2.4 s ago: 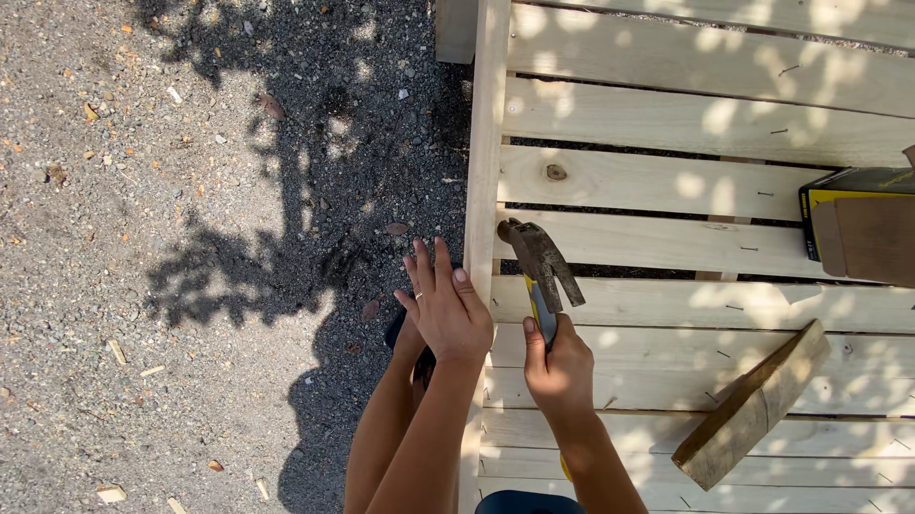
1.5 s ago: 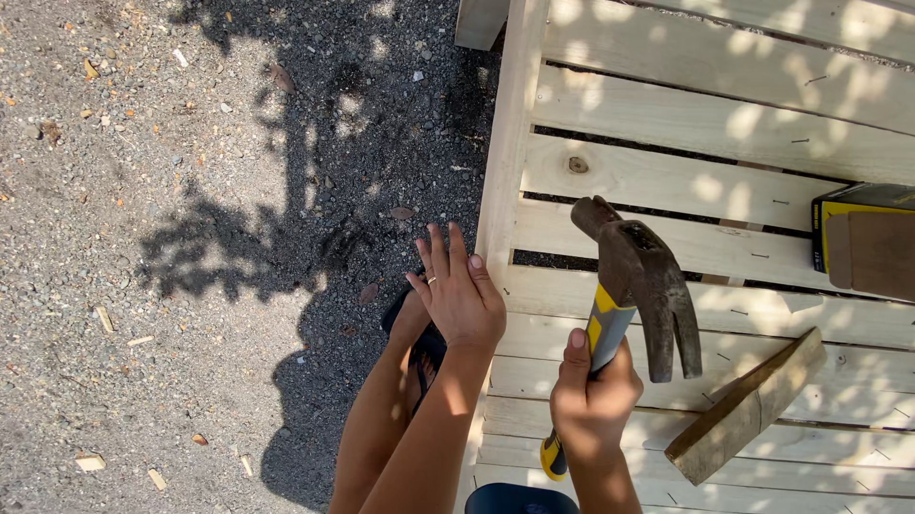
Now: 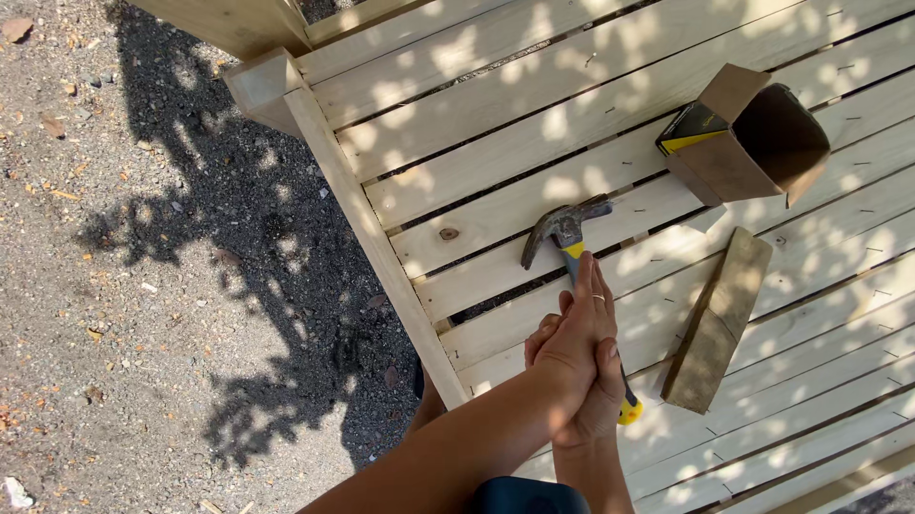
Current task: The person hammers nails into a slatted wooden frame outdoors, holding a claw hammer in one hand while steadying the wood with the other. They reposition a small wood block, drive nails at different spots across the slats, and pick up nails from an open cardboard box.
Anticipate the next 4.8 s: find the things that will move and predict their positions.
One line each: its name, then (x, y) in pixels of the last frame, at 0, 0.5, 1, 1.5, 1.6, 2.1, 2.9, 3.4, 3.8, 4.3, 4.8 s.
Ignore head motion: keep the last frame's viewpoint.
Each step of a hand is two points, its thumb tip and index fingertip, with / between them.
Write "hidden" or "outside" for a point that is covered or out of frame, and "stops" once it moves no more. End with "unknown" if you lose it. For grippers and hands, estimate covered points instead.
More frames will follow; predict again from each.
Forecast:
claw hammer with yellow and black handle: (583, 286) (583, 286) (583, 286) (583, 286) (583, 286) (569, 302) (485, 319) (475, 309) (461, 261) (453, 257) (586, 307)
left hand: (534, 333)/(542, 318) (619, 322)/(593, 284) (549, 295)/(561, 268) (530, 297)/(545, 259) (454, 289)/(452, 241) (382, 258)/(390, 254) (388, 259)/(397, 252) (394, 259)/(396, 246) (401, 258)/(405, 247) (401, 258)/(404, 249) (376, 276)/(369, 272)
right hand: (604, 345)/(594, 267) (589, 356)/(590, 275) (596, 346)/(574, 281) (605, 297)/(571, 281) (584, 289)/(597, 276) (566, 305)/(573, 305) (481, 315)/(485, 312) (480, 293)/(494, 303) (478, 254)/(489, 276) (456, 244)/(466, 266) (589, 288)/(568, 308)

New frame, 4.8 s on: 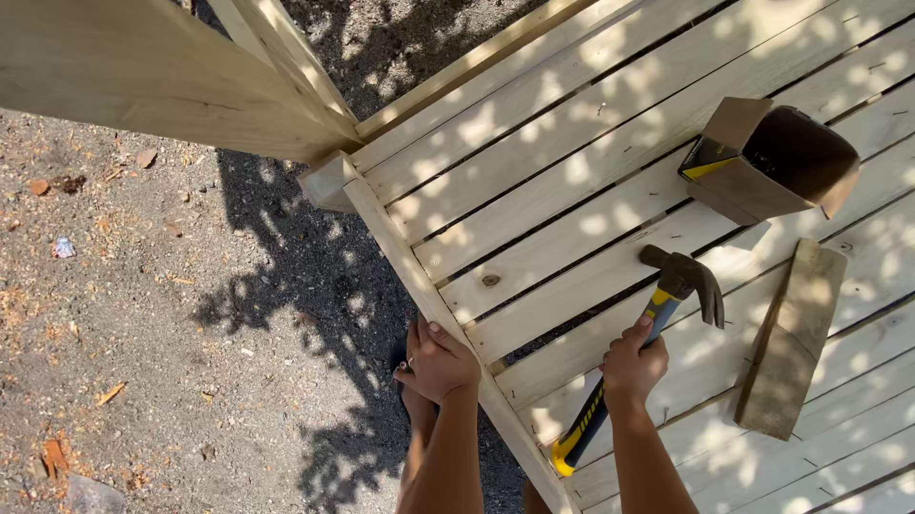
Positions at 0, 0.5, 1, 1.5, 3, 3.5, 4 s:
claw hammer with yellow and black handle: (640, 337) (595, 332) (550, 333) (535, 332) (476, 421) stops
small wood block: (792, 338) (792, 338) (792, 338) (792, 338) (792, 338) (792, 338) (765, 326)
left hand: (433, 324)/(427, 321) (503, 278)/(504, 233) (531, 264)/(547, 208) (504, 253)/(536, 191) (483, 302)/(511, 332) (503, 308)/(517, 330) (650, 317)/(730, 336)
right hand: (646, 316)/(627, 338) (578, 321)/(575, 341) (531, 326)/(534, 338) (519, 301)/(522, 321) (477, 393)/(477, 399) (479, 391)/(471, 399) (473, 389)/(466, 398)

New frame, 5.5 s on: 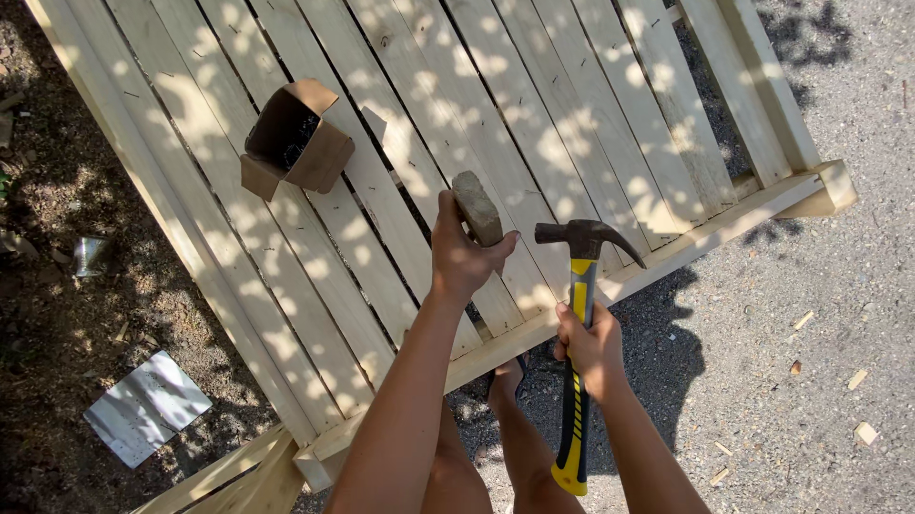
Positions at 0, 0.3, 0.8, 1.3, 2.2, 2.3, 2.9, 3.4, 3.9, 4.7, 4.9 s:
claw hammer with yellow and black handle: (580, 328) (629, 320) (589, 337) (599, 359) (645, 366) (640, 374) (562, 340) (570, 340) (600, 370) (586, 348) (607, 364)
small wood block: (476, 211) (501, 232) (496, 256) (503, 268) (507, 272) (507, 273) (504, 282) stops
left hand: (515, 237)/(472, 210) (542, 247)/(493, 215) (541, 268)/(498, 238) (534, 273)/(503, 235) (534, 281)/(506, 235) (533, 284)/(506, 235) (497, 283)/(495, 238) (499, 300)/(475, 241) (499, 301)/(484, 242) stops
right hand: (558, 302)/(565, 317) (593, 329)/(610, 324) (572, 353)/(590, 350) (571, 359)/(583, 349) (621, 373)/(629, 383) (616, 376)/(624, 387) (556, 351)/(576, 360) (562, 348)/(584, 351) (586, 378)/(596, 378) (585, 364)/(603, 362) (584, 364)/(595, 361)

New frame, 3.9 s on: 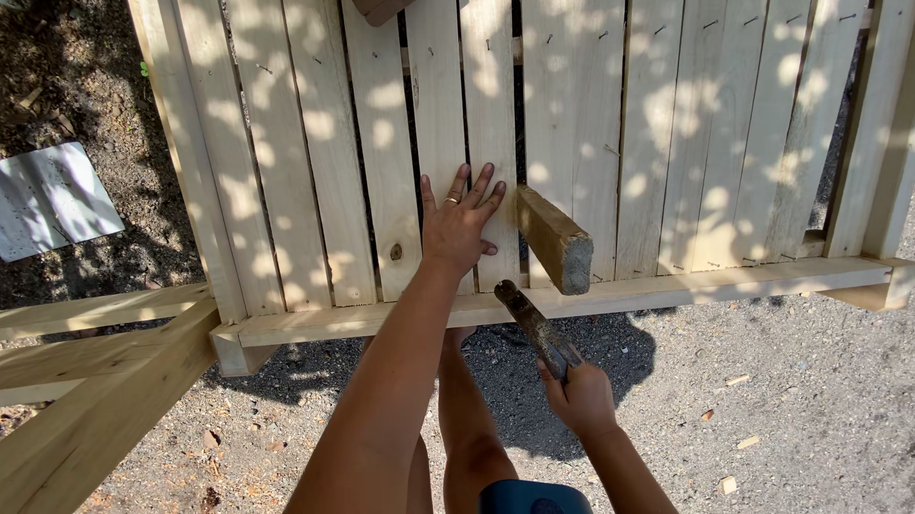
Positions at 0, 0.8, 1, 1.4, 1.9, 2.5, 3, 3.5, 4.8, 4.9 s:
claw hammer with yellow and black handle: (558, 360) (552, 333) (571, 359) (610, 341) (647, 280) (628, 268) (626, 253) (631, 231) (618, 244) (630, 235)
left hand: (491, 253)/(504, 185) (496, 252)/(512, 183) (497, 253)/(513, 184) (504, 252)/(521, 184) (505, 250)/(520, 178) (510, 246)/(530, 167) (512, 240)/(531, 164) (510, 235)/(533, 161) (487, 171)/(536, 135) (492, 157)/(530, 116)
right hand: (542, 362)/(549, 365) (546, 348)/(561, 352) (550, 350)/(559, 350) (604, 343)/(608, 326) (630, 295)/(655, 287) (620, 289)/(601, 256) (628, 270)/(615, 240) (627, 244)/(616, 225) (612, 258)/(599, 234) (616, 253)/(607, 226)

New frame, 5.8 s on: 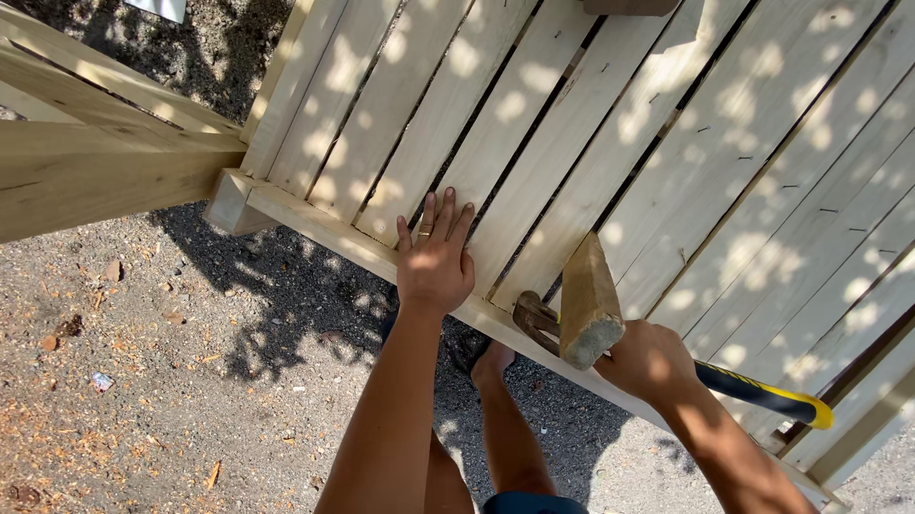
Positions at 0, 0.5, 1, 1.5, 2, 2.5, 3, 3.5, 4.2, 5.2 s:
claw hammer with yellow and black handle: (636, 360) (607, 431) (551, 428) (501, 403) (517, 432) (454, 476) (496, 472) (494, 432) (404, 302) (394, 257)
small wood block: (589, 301) (589, 301) (601, 309) (600, 323) (631, 355) (646, 355) (644, 305) (636, 295) (614, 291) (661, 303)
left hand: (460, 254)/(468, 204) (432, 264)/(439, 217) (541, 278)/(498, 247) (520, 251)/(512, 284) (560, 267)/(554, 293) (579, 277)/(565, 292) (570, 249)/(555, 284) (549, 238)/(549, 266) (521, 233)/(501, 238) (489, 237)/(519, 186)
right hand: (595, 358)/(611, 354) (584, 424)/(597, 425) (549, 401)/(541, 416) (511, 378)/(493, 391) (527, 438)/(492, 414) (474, 451)/(449, 427) (517, 492)/(475, 453) (506, 439)/(472, 414) (426, 293)/(410, 284) (414, 260)/(395, 244)

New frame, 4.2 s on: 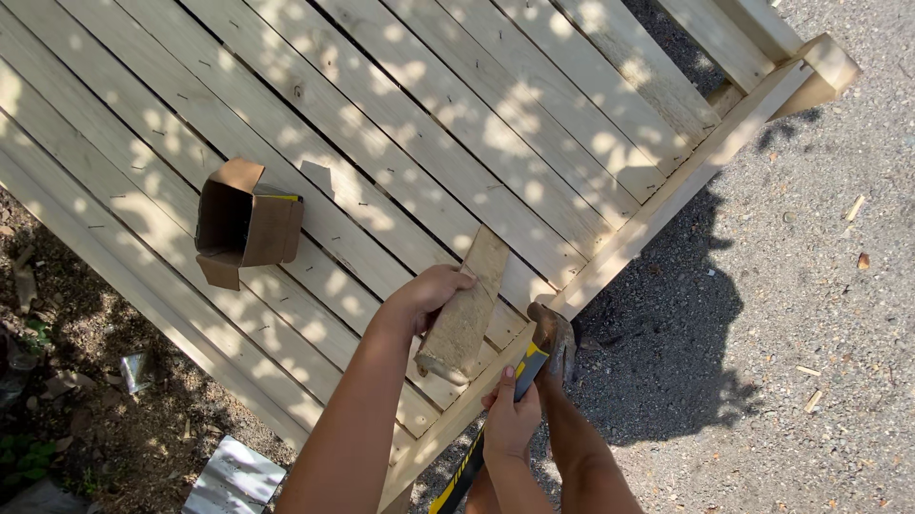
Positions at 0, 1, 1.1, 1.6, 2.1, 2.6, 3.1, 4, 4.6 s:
claw hammer with yellow and black handle: (515, 388) (472, 386) (480, 385) (491, 394) (490, 377) (479, 359) (494, 383) (493, 383) (501, 364)
small wood block: (466, 306) (445, 299) (444, 302) (448, 300) (450, 298) (454, 299) (453, 296) (458, 298) (463, 296)
left hand: (473, 277)/(479, 288) (462, 318)/(429, 278) (461, 318)/(428, 278) (464, 314)/(431, 273) (465, 314)/(436, 271) (468, 311)/(436, 269) (471, 311)/(437, 267) (474, 311)/(443, 267) (481, 309)/(447, 268)
right hand: (511, 367)/(502, 377) (479, 371)/(463, 381) (491, 378)/(468, 385) (500, 380)/(479, 374) (501, 367)/(480, 369) (490, 347)/(468, 362) (504, 380)/(479, 379) (507, 354)/(483, 358) (514, 345)/(484, 352)

